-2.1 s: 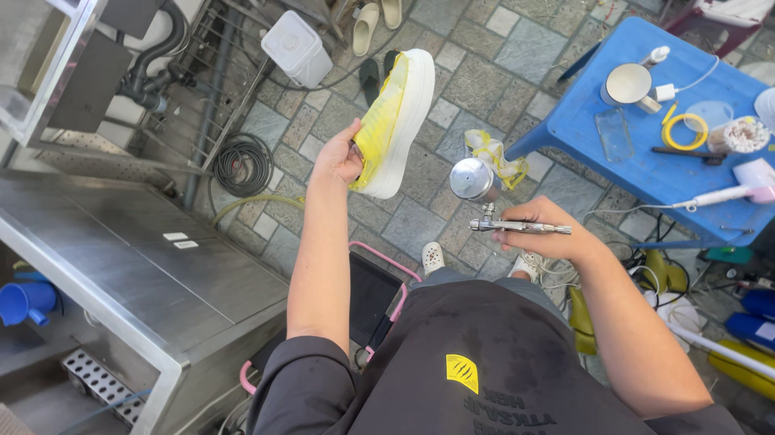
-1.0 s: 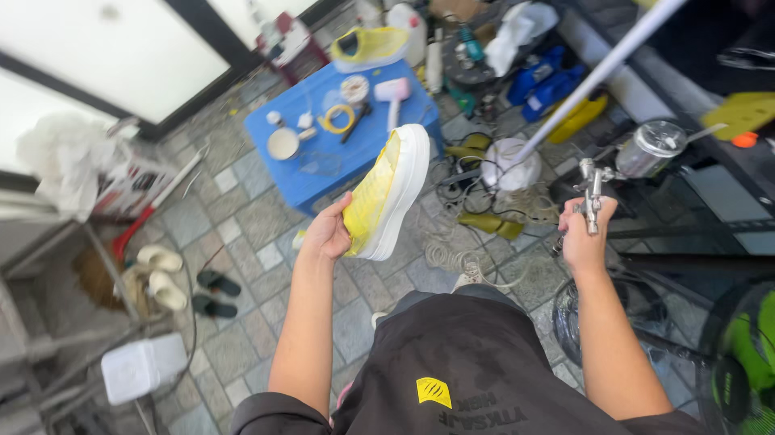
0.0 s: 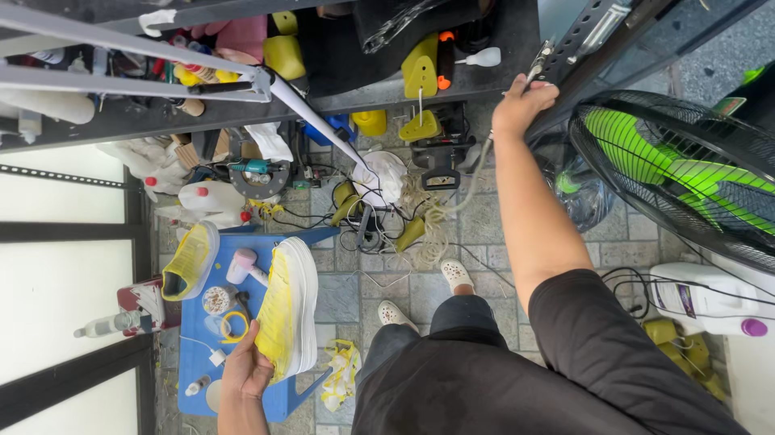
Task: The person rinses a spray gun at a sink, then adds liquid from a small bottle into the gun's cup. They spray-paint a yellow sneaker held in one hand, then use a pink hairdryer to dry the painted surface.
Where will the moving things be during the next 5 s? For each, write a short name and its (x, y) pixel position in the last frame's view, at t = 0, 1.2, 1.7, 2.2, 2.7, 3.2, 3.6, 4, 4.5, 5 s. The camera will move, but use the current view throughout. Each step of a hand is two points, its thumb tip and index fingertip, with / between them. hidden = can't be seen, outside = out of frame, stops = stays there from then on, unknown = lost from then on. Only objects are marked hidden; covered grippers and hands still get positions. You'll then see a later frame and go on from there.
yellow-taped sneaker with white sole: (288, 309) (312, 304) outside outside outside outside outside outside outside outside
metal spray gun with cup: (569, 46) (577, 73) hidden hidden hidden hidden hidden hidden hidden hidden
pink and white hairdryer: (245, 266) (245, 266) (245, 266) (245, 266) (179, 291) (145, 350) outside outside outside outside
left hand: (252, 325)/(268, 318) (279, 319)/(293, 311) outside outside outside outside outside outside outside outside
right hand: (522, 71)/(534, 82) (500, 93)/(518, 104) (298, 268)/(297, 254) (220, 304)/(208, 293) (209, 287)/(201, 280) (194, 332)/(187, 337) (197, 428)/(201, 424) outside outside outside

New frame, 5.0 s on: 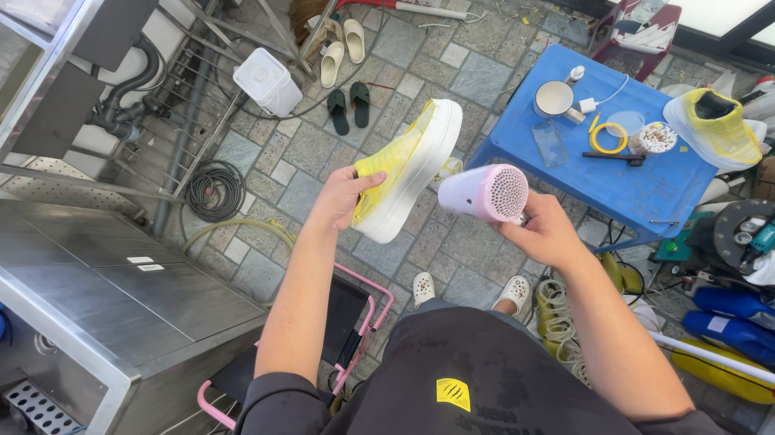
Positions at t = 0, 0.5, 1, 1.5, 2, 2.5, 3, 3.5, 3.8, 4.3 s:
yellow-taped sneaker with white sole: (407, 170) (408, 165) (371, 160) (379, 154) (397, 161) (399, 166) (404, 166) stops
pink and white hairdryer: (484, 196) (489, 193) (510, 210) (512, 190) (449, 235) (459, 225) (491, 176) (497, 174) (436, 247) (448, 242)
left hand: (381, 176)/(384, 172) (389, 186)/(384, 170) (372, 178)/(350, 162) (372, 174)/(346, 158) (373, 163)/(365, 163) (376, 161)/(375, 171) (382, 164)/(380, 168) stops
right hand: (498, 221)/(496, 198) (482, 225)/(483, 210) (499, 231)/(528, 186) (499, 217)/(503, 200) (447, 259)/(449, 217) (462, 258)/(457, 246) (482, 206)/(488, 189) (485, 203)/(490, 186) (453, 264)/(448, 239) (462, 264)/(449, 242)

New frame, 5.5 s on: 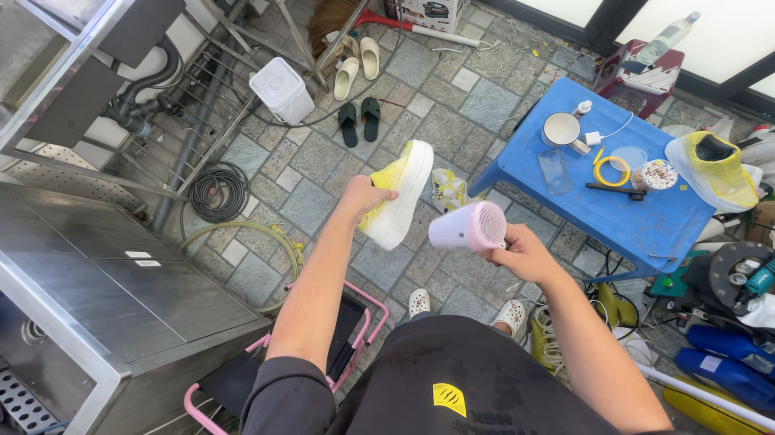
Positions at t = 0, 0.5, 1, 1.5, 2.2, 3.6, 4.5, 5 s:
yellow-taped sneaker with white sole: (397, 193) (392, 194) (404, 188) (402, 179) (403, 180) (414, 187) (407, 205) (404, 192)
pink and white hairdryer: (469, 230) (468, 212) (467, 224) (464, 201) (472, 219) (478, 226) (485, 203) (468, 223)
left hand: (396, 198)/(388, 191) (387, 192)/(372, 188) (392, 195)/(394, 179) (397, 199)/(397, 167) (402, 202)/(398, 163) (407, 195)/(391, 147) (410, 192)/(378, 154) (406, 181)/(393, 175)
right hand: (480, 253)/(476, 245) (474, 238)/(473, 227) (477, 248)/(473, 237) (472, 228)/(474, 212) (483, 244)/(477, 225) (489, 247)/(483, 221) (488, 227)/(490, 201) (483, 242)/(487, 222)

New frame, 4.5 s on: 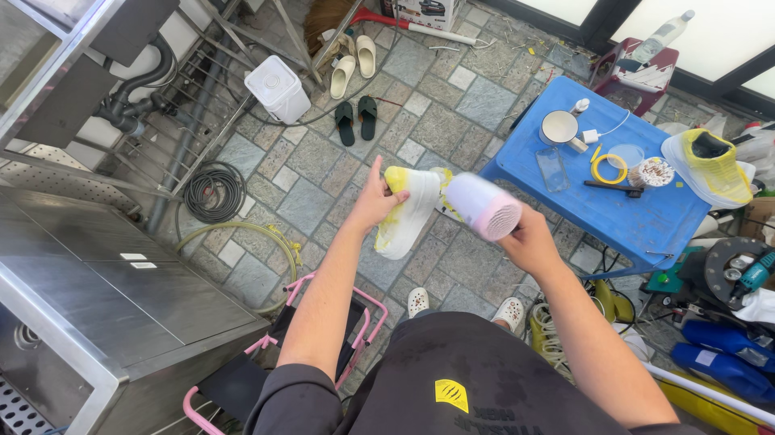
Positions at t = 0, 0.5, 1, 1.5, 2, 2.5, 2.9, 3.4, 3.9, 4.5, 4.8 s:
yellow-taped sneaker with white sole: (406, 209) (403, 195) (407, 182) (407, 187) (407, 188) (414, 191) (445, 195) (506, 161) (555, 151) (544, 150) (544, 150)
pink and white hairdryer: (484, 207) (468, 227) (448, 243) (452, 233) (467, 226) (543, 206) (525, 231) (642, 236) (678, 224) (670, 217) (672, 219)
left hand: (409, 195)/(376, 158) (405, 185)/(392, 179) (412, 156)/(396, 156) (415, 160)/(404, 155) (415, 163)/(404, 160) (419, 181)/(408, 172) (456, 185)/(445, 175) (536, 191)/(530, 174) (588, 177)/(586, 167) (578, 170)/(576, 161) (575, 172)/(574, 160)
right hand: (487, 230)/(489, 205) (482, 246)/(486, 225) (464, 263)/(462, 239) (464, 255)/(469, 235) (474, 249)/(478, 224) (528, 232)/(555, 223) (526, 255)/(542, 239) (618, 267)/(632, 254) (649, 237)/(657, 233) (634, 233)/(652, 227) (624, 234)/(649, 228)

